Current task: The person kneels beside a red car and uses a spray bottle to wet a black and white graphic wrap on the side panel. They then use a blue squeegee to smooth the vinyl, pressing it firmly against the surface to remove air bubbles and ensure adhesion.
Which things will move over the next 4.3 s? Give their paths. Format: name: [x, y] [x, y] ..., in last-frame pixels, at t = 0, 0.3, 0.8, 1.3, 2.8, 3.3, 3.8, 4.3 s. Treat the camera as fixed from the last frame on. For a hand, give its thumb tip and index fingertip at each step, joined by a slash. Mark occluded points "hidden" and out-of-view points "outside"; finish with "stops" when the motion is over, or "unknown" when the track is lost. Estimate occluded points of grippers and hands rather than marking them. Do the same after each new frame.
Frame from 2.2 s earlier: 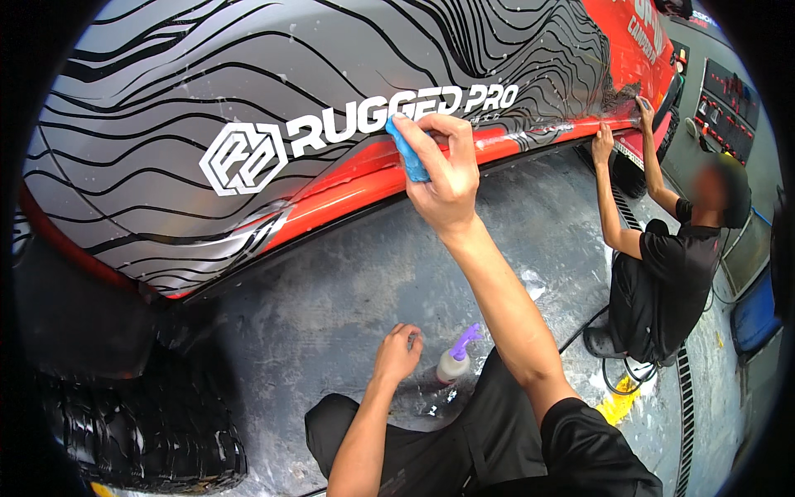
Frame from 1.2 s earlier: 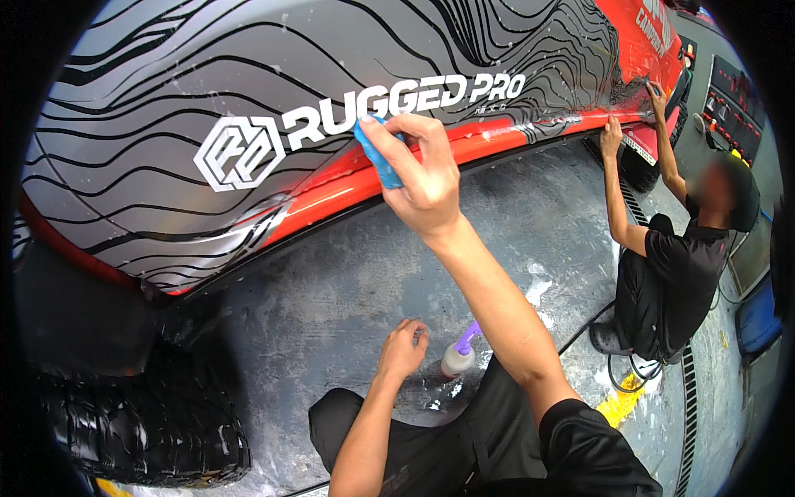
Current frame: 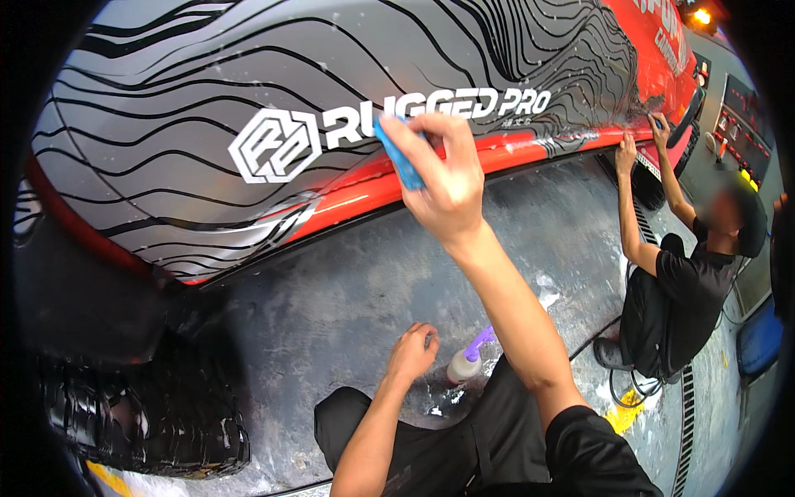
blue squeegee: [399, 157] [380, 156] [385, 137] [363, 151] [345, 175] [349, 176] [346, 185] [330, 199]
right hand: [401, 155]/[385, 121] [386, 159]/[367, 118] [393, 152]/[371, 105] [371, 163]/[348, 123] [358, 181]/[327, 136] [353, 178]/[327, 136] [343, 187]/[320, 153] [337, 201]/[314, 165]

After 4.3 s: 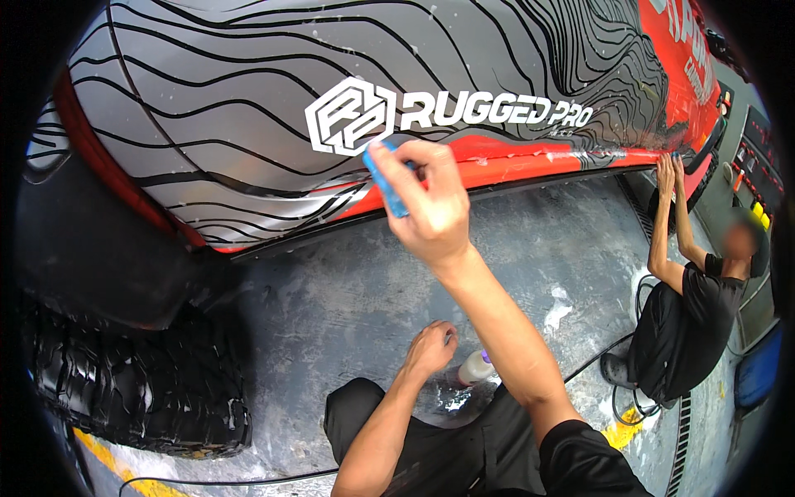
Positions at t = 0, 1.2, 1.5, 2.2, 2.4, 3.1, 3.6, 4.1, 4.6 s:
blue squeegee: [386, 181] [412, 176] [440, 168] [463, 163] [483, 160] [493, 152] [493, 151] [460, 156] [467, 160]
left hand: [453, 337]/[452, 331] [453, 338]/[452, 331] [450, 337]/[450, 331] [452, 318]/[450, 305] [449, 304]/[448, 290] [463, 248]/[467, 242] [456, 269]/[460, 268] stops
right hand: [390, 185]/[378, 144] [410, 174]/[405, 139] [435, 165]/[441, 131] [450, 166]/[454, 130] [466, 160]/[473, 126] [491, 151]/[502, 131] [487, 148]/[499, 126] [462, 152]/[473, 125] [457, 161]/[460, 133]

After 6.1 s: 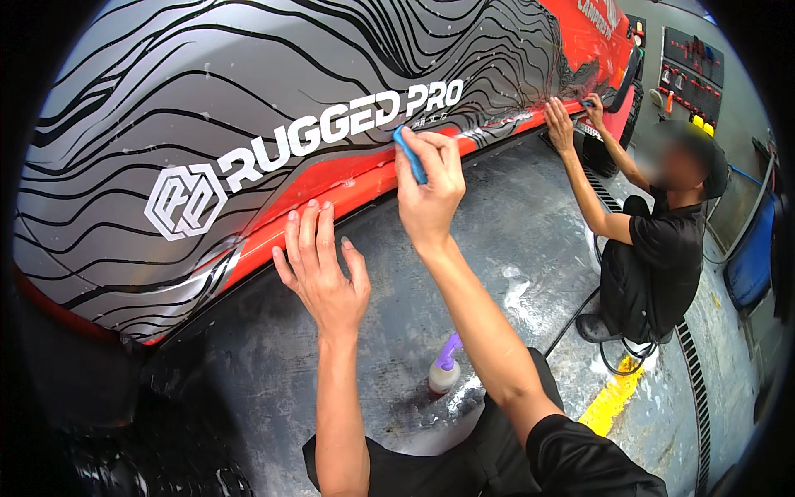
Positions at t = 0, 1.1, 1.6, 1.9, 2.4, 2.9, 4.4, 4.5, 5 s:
blue squeegee: [411, 155] [378, 175] [388, 169] [403, 162] [415, 153] [427, 138] [416, 141] [422, 134] [410, 149]
right hand: [389, 159]/[393, 135] [377, 173]/[378, 141] [390, 161]/[393, 137] [392, 166]/[393, 139] [400, 162]/[402, 131] [418, 145]/[423, 116] [411, 139]/[414, 109] [410, 143]/[410, 112] [405, 149]/[403, 119]

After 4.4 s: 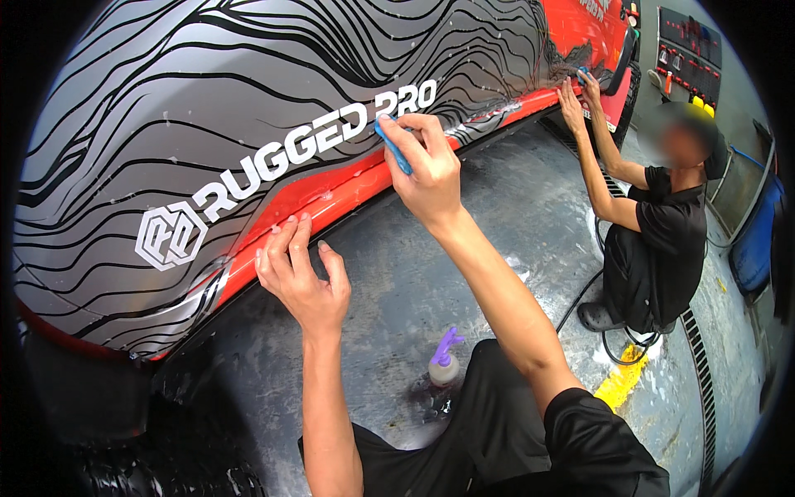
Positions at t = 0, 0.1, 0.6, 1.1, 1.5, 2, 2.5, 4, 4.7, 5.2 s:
blue squeegee: [394, 147] [400, 138] [388, 155] [398, 152] [375, 164] [383, 160] [373, 158] [366, 155] [393, 136] [391, 137]
right hand: [390, 144]/[388, 114] [389, 147]/[385, 118] [384, 154]/[378, 126] [386, 154]/[382, 127] [374, 159]/[369, 128] [371, 168]/[363, 136] [365, 156]/[366, 134] [358, 156]/[354, 130] [366, 137]/[379, 130] [371, 123]/[388, 124]

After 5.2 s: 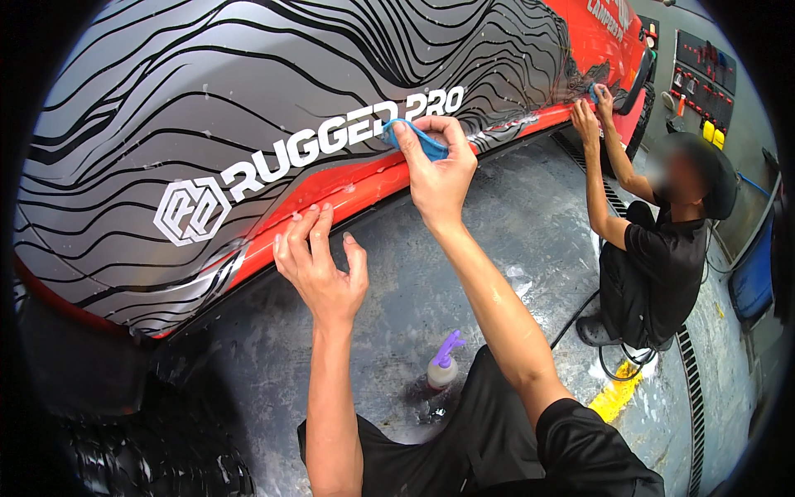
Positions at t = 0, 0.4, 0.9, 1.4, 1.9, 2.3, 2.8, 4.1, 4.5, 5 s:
blue squeegee: [417, 138] [423, 136] [421, 124] [418, 127] [418, 130] [415, 133] [419, 132] [394, 109] [413, 110] [408, 110]
right hand: [400, 122]/[415, 125] [403, 124]/[420, 123] [404, 115]/[420, 119] [401, 117]/[418, 121] [402, 119]/[417, 123] [391, 121]/[410, 118] [394, 123]/[413, 119] [381, 100]/[401, 97] [387, 102]/[409, 100] [380, 103]/[401, 96]

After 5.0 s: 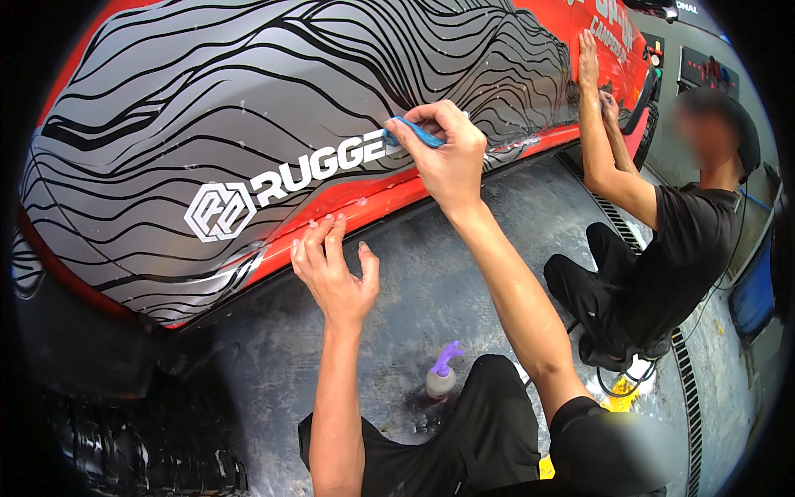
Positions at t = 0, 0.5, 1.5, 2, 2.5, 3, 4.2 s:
blue squeegee: [415, 132] [422, 132] [419, 131] [434, 113] [427, 100] [448, 127] [419, 60]
left hand: [361, 250]/[341, 217] [343, 171]/[336, 133] [364, 88]/[378, 24] [364, 3]/outside [356, 4]/outside [359, 2]/outside [362, 1]/outside
right hand: [390, 124]/[409, 119] [405, 123]/[419, 119] [402, 122]/[416, 119] [412, 104]/[428, 98] [408, 90]/[423, 87] [431, 115]/[444, 113] [395, 51]/[413, 49]

